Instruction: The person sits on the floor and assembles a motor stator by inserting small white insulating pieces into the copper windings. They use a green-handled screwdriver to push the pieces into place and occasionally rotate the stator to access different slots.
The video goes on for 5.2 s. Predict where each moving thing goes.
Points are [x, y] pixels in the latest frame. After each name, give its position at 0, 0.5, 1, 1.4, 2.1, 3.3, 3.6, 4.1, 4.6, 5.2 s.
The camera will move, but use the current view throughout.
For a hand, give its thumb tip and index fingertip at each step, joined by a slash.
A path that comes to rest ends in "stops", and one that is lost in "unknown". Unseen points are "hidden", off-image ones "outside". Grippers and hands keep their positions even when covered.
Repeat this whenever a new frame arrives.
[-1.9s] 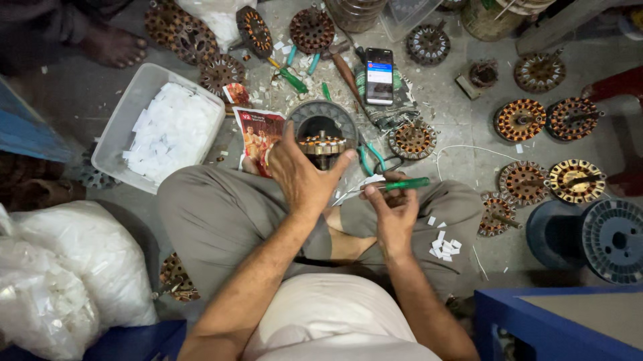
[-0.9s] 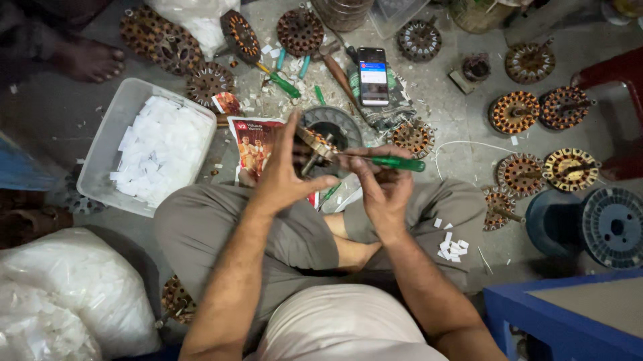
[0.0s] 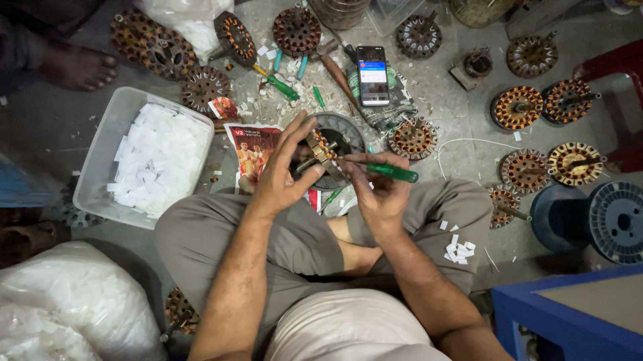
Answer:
green-handled screwdriver: [380, 168] [364, 165] [378, 159] [377, 170] [372, 169] [343, 143] [356, 138] [346, 111] [345, 119] [369, 148]
left hand: [320, 170]/[311, 121] [320, 168]/[315, 129] [322, 167]/[317, 127] [321, 166]/[317, 126] [319, 169]/[314, 131] [339, 175]/[320, 151] [336, 173]/[319, 152] [340, 172]/[318, 159] [338, 174]/[323, 152] [329, 188]/[291, 146]
right hand: [351, 169]/[374, 158] [342, 164]/[356, 153] [352, 161]/[372, 152] [347, 165]/[370, 159] [345, 167]/[365, 158] [336, 154]/[335, 135] [335, 147]/[346, 134] [334, 140]/[334, 107] [335, 144]/[340, 118] [362, 167]/[368, 147]

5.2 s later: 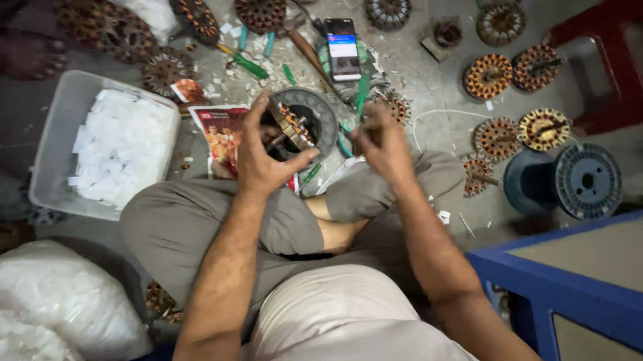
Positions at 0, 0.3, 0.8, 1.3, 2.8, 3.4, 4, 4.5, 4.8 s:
green-handled screwdriver: [361, 105] [342, 149] [335, 162] stops
small white insulating piece: hidden hidden [424, 205] [384, 219] [305, 149] [299, 141] [293, 117] stops
left hand: [315, 154]/[264, 101] [306, 158]/[274, 101] [287, 141]/[260, 113] [342, 235]/[343, 221] [300, 158]/[297, 143] [296, 146]/[291, 137] [277, 125]/[281, 88] stops
right hand: [354, 129]/[360, 104] [334, 170]/[336, 148] [435, 211]/[432, 202] [395, 225]/[401, 213] [312, 159]/[310, 142] [311, 148]/[306, 133] [307, 124]/[295, 109] stops

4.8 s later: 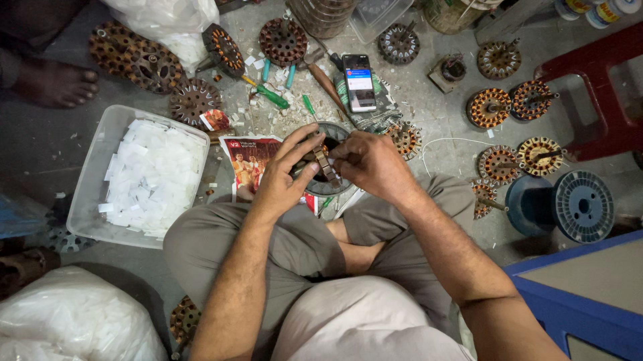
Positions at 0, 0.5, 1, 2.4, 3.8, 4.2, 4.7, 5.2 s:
copper-wound motor stator with shaft: [323, 159] [321, 158] [319, 159] [319, 161] [316, 157] [316, 154] [309, 156] [306, 158]
left hand: [317, 169]/[323, 136] [319, 167]/[323, 136] [322, 177]/[322, 138] [315, 173]/[308, 165] [301, 166]/[297, 147] [331, 190]/[299, 125] [333, 195]/[304, 133] [319, 189]/[312, 142]
right hand: [340, 166]/[334, 155] [338, 166]/[329, 155] [336, 168]/[330, 155] [335, 167]/[333, 159] [401, 258]/[402, 234] outside/[437, 352] [515, 310]/[505, 281] [449, 239]/[452, 232]

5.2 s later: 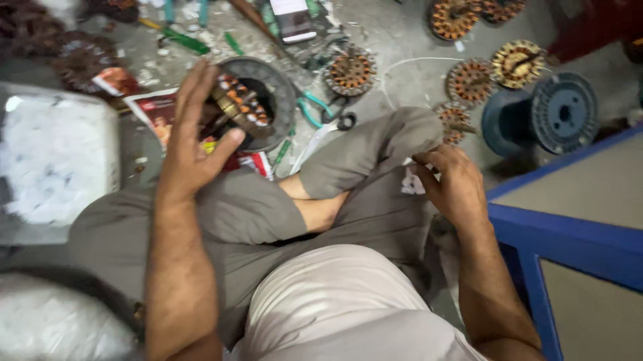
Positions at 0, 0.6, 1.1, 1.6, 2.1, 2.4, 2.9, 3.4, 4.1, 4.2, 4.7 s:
copper-wound motor stator with shaft: [237, 102] [234, 93] [233, 88] [236, 87] [237, 85] [236, 84] [240, 84] stops
green-handled screwdriver: hidden hidden [293, 98] [291, 102] [279, 125] [277, 129] [290, 124] [284, 94] [284, 74] [277, 65] [272, 66]
left hand: [242, 134]/[212, 72] [231, 111]/[210, 59] [232, 106]/[212, 58] [235, 106]/[214, 55] [237, 103]/[217, 52] [237, 105]/[219, 54] [241, 105]/[223, 56] [242, 107]/[226, 57] [264, 113]/[233, 88] [264, 114]/[233, 89] [265, 111]/[235, 99]
right hand: [413, 168]/[416, 159] [266, 122]/[281, 90] [286, 104]/[296, 88] [278, 110]/[305, 90] [263, 110]/[283, 108] [263, 114]/[266, 107] [271, 115]/[265, 107] [278, 105]/[260, 95] [269, 83]/[272, 64] [263, 79]/[267, 55] [257, 79]/[266, 64]

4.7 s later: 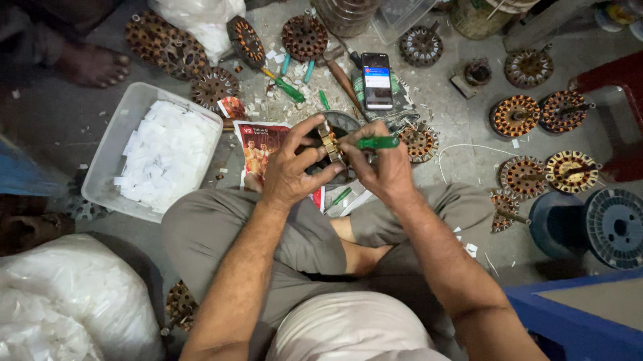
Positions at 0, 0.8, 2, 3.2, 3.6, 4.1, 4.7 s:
copper-wound motor stator with shaft: [331, 143] [331, 145] [319, 150] [326, 137] stops
green-handled screwdriver: [370, 143] [371, 116] [359, 252] stops
small white insulating piece: hidden hidden hidden [375, 239] [371, 243] [345, 168] [332, 141]
left hand: [341, 170]/[322, 156] [341, 171]/[320, 159] [310, 156]/[301, 152] [368, 245]/[364, 238] [366, 247]/[362, 241] [329, 161]/[325, 155] [311, 144]/[313, 103]
right hand: [345, 146]/[355, 137] [349, 135]/[361, 110] [388, 267]/[389, 256] [381, 245]/[384, 227] [376, 246]/[376, 236] [358, 172]/[354, 164] [337, 147]/[334, 133]

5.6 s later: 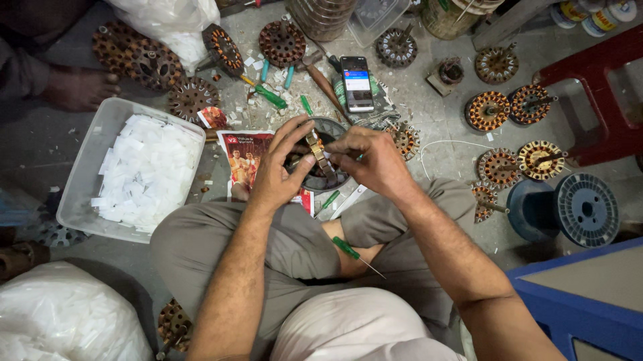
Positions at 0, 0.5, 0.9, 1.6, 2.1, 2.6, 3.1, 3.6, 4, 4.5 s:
green-handled screwdriver: [355, 255] [355, 255] [355, 255] [355, 255] [355, 255] [355, 255] [355, 255] [355, 255] [356, 254] [401, 172]
left hand: [313, 160]/[311, 125] [313, 164]/[311, 124] [314, 167]/[310, 123] [316, 167]/[312, 120] [316, 163]/[308, 152] [318, 162]/[309, 154] [318, 159]/[311, 154] [316, 161]/[310, 150] [306, 167]/[292, 114] [339, 183]/[306, 115]
right hand: [336, 161]/[327, 146] [333, 159]/[325, 146] [333, 159]/[324, 148] [334, 160]/[326, 148] [337, 158]/[332, 149] [335, 156]/[331, 150] [334, 154]/[327, 147] [338, 168]/[342, 153] [365, 257]/[363, 248] [379, 181]/[389, 167]

